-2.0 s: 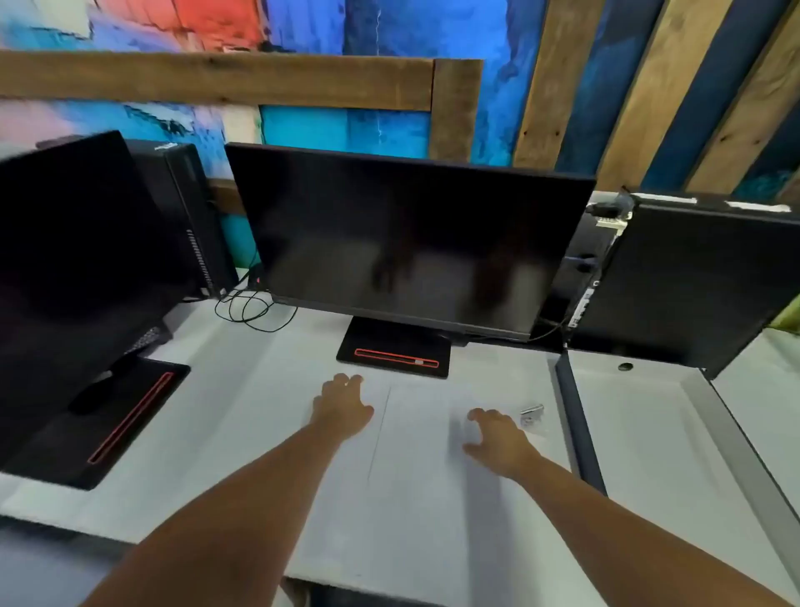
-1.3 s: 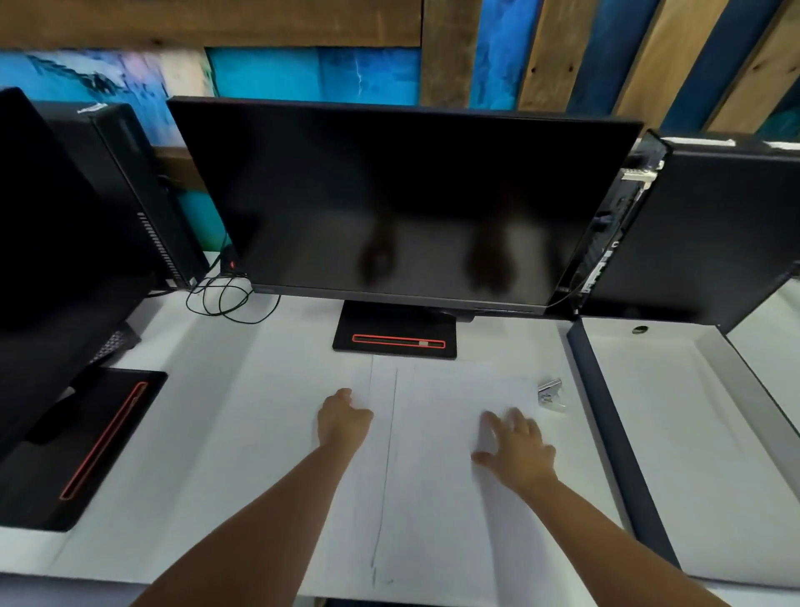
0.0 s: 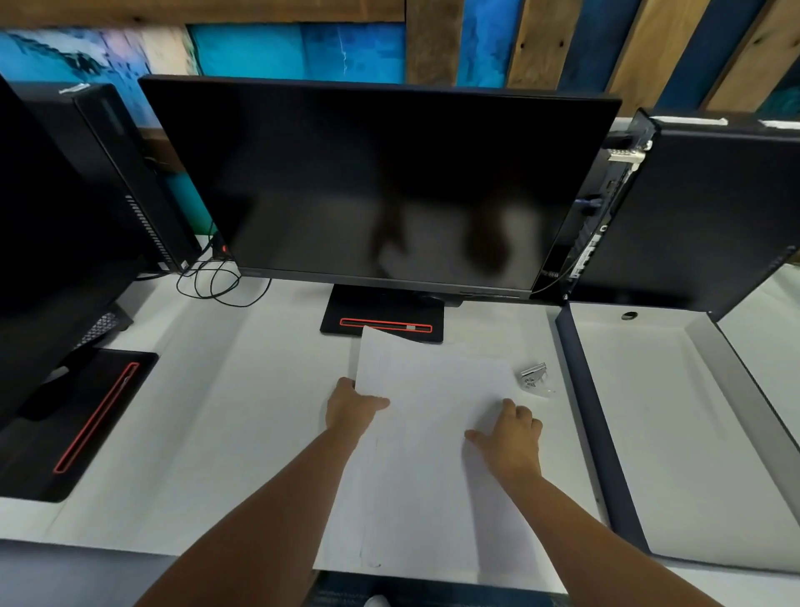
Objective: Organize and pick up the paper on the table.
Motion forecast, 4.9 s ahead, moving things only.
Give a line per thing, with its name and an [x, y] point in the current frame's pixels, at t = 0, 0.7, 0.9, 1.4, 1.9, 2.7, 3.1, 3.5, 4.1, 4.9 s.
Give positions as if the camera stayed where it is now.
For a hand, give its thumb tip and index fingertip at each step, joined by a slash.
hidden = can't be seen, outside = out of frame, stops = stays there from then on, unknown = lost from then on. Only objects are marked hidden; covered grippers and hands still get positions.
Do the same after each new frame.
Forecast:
stack of white paper sheets: [428, 451] [412, 442] [410, 437] [434, 307] [429, 344] [425, 348] [426, 332] [421, 345] [427, 396] [420, 352]
left hand: [389, 401]/[362, 393] [381, 403]/[380, 394] [376, 393]/[377, 382] [396, 303]/[386, 285] [397, 323]/[386, 308] [396, 324]/[386, 309] [394, 313]/[380, 297] [386, 308]/[375, 295] [390, 331]/[386, 325] [352, 343]/[352, 336]
right hand: [471, 428]/[505, 404] [466, 416]/[499, 396] [468, 399]/[473, 391] [482, 313]/[488, 294] [477, 314]/[477, 308] [469, 307]/[471, 296] [466, 313]/[471, 302] [462, 329]/[460, 322] [454, 348]/[453, 349] [494, 351]/[495, 337]

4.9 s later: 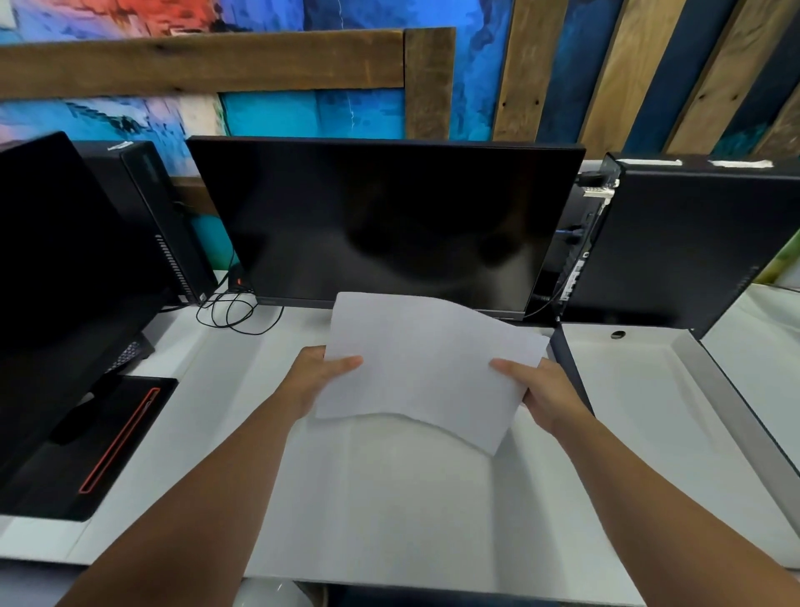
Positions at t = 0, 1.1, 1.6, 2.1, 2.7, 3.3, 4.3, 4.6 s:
stack of white paper sheets: [425, 367] [428, 380] [423, 413] [419, 391] [430, 362] [430, 359] [433, 406] [435, 393]
left hand: [362, 361]/[362, 355] [371, 366]/[364, 361] [416, 366]/[414, 323] [400, 349]/[402, 348] [393, 342]/[391, 330] [398, 347]/[390, 333] [404, 374]/[395, 355] [406, 370]/[396, 349]
right hand: [492, 365]/[492, 353] [486, 363]/[492, 354] [467, 366]/[468, 357] [488, 344]/[494, 333] [470, 341]/[471, 324] [462, 342]/[467, 324] [490, 328]/[485, 329] [490, 324]/[485, 324]

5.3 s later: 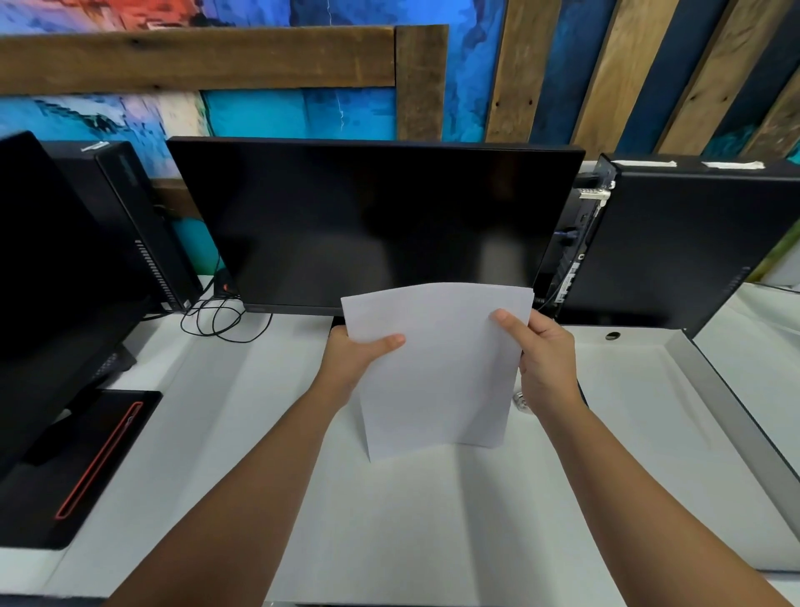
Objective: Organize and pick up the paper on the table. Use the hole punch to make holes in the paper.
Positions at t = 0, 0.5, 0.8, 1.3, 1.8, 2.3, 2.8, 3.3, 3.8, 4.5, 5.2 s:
stack of white paper sheets: [436, 369] [442, 361] [440, 362] [438, 350] [440, 381] [436, 436] [436, 453] [435, 458] [438, 456] [440, 454] [452, 451]
small metal hole punch: [520, 400] [520, 400] [520, 400] [520, 400] [520, 400] [520, 400] [525, 399] [510, 386] [488, 373] [471, 351] [459, 339]
left hand: [406, 341]/[393, 322] [412, 339]/[403, 321] [412, 335]/[400, 320] [407, 332]/[395, 316] [409, 337]/[400, 326] [411, 384]/[405, 377] [410, 400]/[402, 394] [407, 404]/[398, 398] [411, 403]/[406, 398] [414, 400]/[408, 395] [428, 398]/[424, 392]
right hand: [498, 315]/[491, 312] [534, 291]/[521, 316] [515, 296]/[506, 314] [484, 312]/[485, 307] [479, 322]/[479, 313] [480, 342]/[495, 369] [533, 414]/[519, 389] [507, 393]/[513, 397] [478, 356]/[477, 365] [469, 349]/[468, 348] [456, 313]/[451, 325]

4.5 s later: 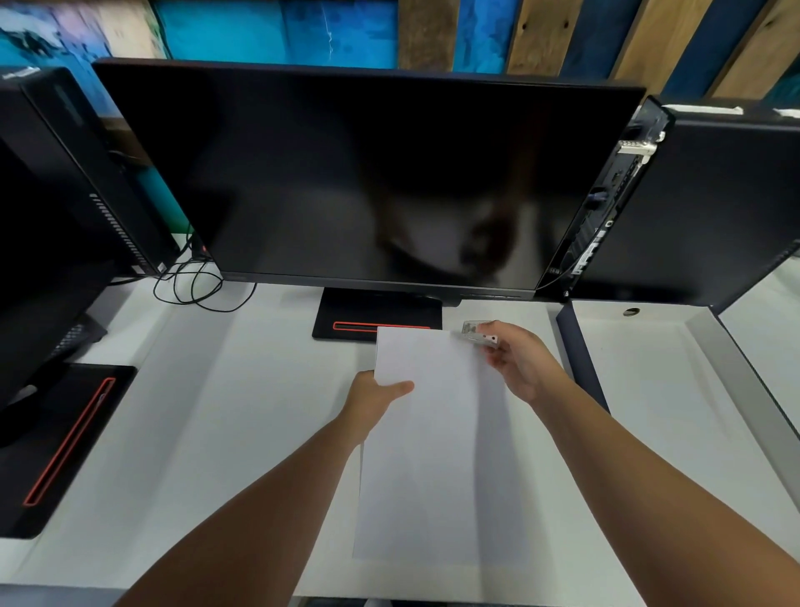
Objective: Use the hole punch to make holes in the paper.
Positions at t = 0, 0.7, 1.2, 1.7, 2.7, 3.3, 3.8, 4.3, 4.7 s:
stack of white paper sheets: [439, 441] [452, 439] [463, 441] [462, 439] [458, 438] [458, 440] [462, 436] [468, 439] [471, 441]
small metal hole punch: [479, 334] [465, 321] [429, 305] [413, 314] [407, 312] [400, 323] [400, 318] [402, 320] [405, 323]
left hand: [412, 383]/[405, 376] [428, 382]/[424, 374] [439, 381]/[434, 374] [438, 378]/[434, 371] [434, 379]/[430, 368] [435, 376]/[428, 369] [438, 373]/[430, 365] [440, 377]/[435, 369] [444, 377]/[435, 370]
right hand: [476, 331]/[474, 328] [463, 289]/[456, 302] [442, 248]/[423, 282] [420, 256]/[406, 299] [413, 259]/[400, 295] [398, 258]/[395, 301] [396, 254]/[396, 296] [399, 256]/[400, 297] [397, 264]/[409, 300]

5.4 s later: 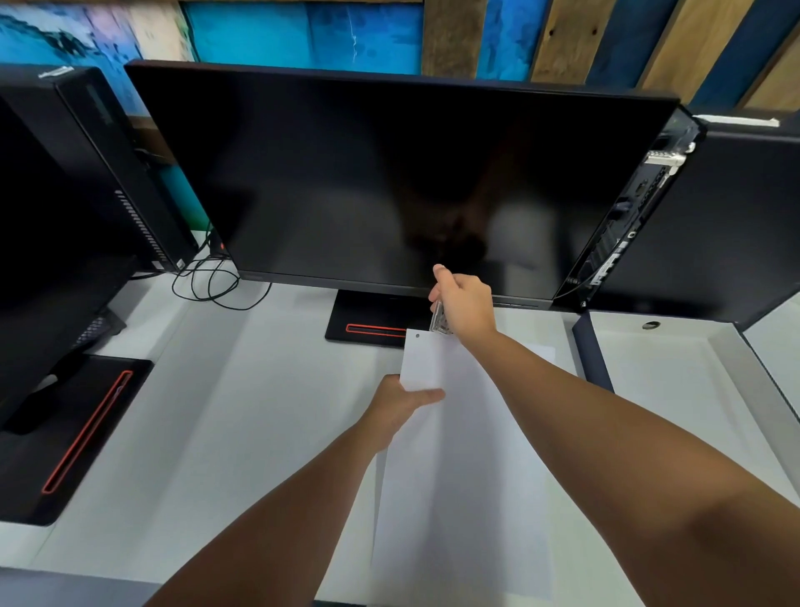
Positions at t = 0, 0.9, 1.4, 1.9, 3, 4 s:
stack of white paper sheets: [468, 458] [452, 466] [454, 465] [452, 467] [442, 473] [437, 471]
small metal hole punch: [440, 318] [456, 332] [447, 337] [446, 339] [472, 342] [491, 349]
left hand: [446, 395]/[442, 383] [430, 400]/[423, 386] [430, 400]/[424, 387] [430, 401]/[425, 388] [420, 410]/[415, 398] [414, 403]/[406, 392]
right hand: [442, 262]/[431, 299] [459, 281]/[449, 313] [449, 282]/[439, 314] [454, 279]/[443, 315] [473, 286]/[462, 327] [492, 295]/[482, 332]

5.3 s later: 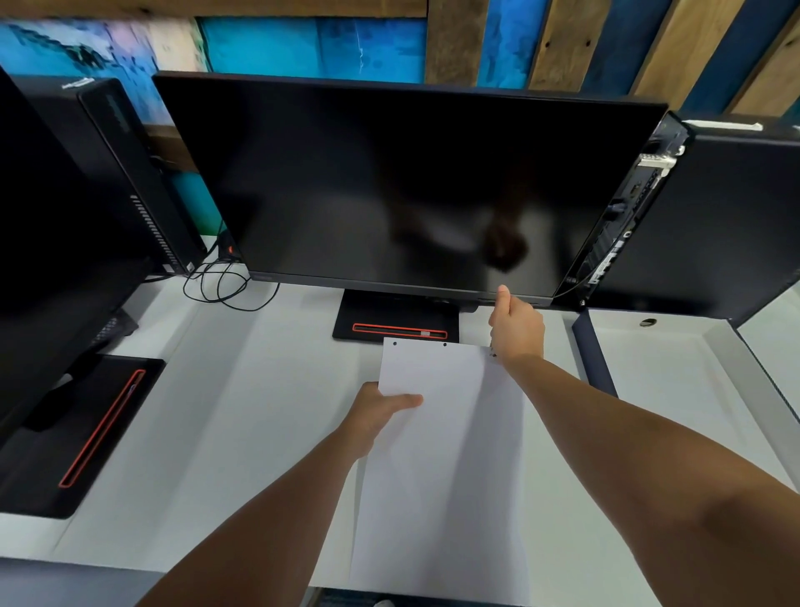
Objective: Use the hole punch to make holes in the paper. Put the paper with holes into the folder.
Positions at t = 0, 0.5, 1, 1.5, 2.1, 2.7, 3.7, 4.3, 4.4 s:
stack of white paper sheets: [444, 463] [437, 462] [430, 462] [427, 462] [425, 462] [423, 456] [441, 368] [447, 370] [449, 366]
small metal hole punch: [494, 350] [499, 345] [511, 367] [508, 372] [512, 381] [523, 413] stops
left hand: [424, 397]/[419, 386] [414, 402]/[409, 389] [407, 399]/[400, 390] [404, 399]/[399, 390] [403, 399]/[398, 390] [401, 394]/[397, 382] [403, 340]/[395, 322] [409, 336]/[399, 316] [411, 334]/[402, 315]
right hand: [508, 286]/[493, 320] [504, 295]/[497, 331] [516, 322]/[507, 347] [516, 377]/[505, 379] [519, 386]/[508, 381] [515, 350]/[511, 362] [503, 330]/[500, 319] [506, 332]/[505, 316] [505, 332]/[507, 316]

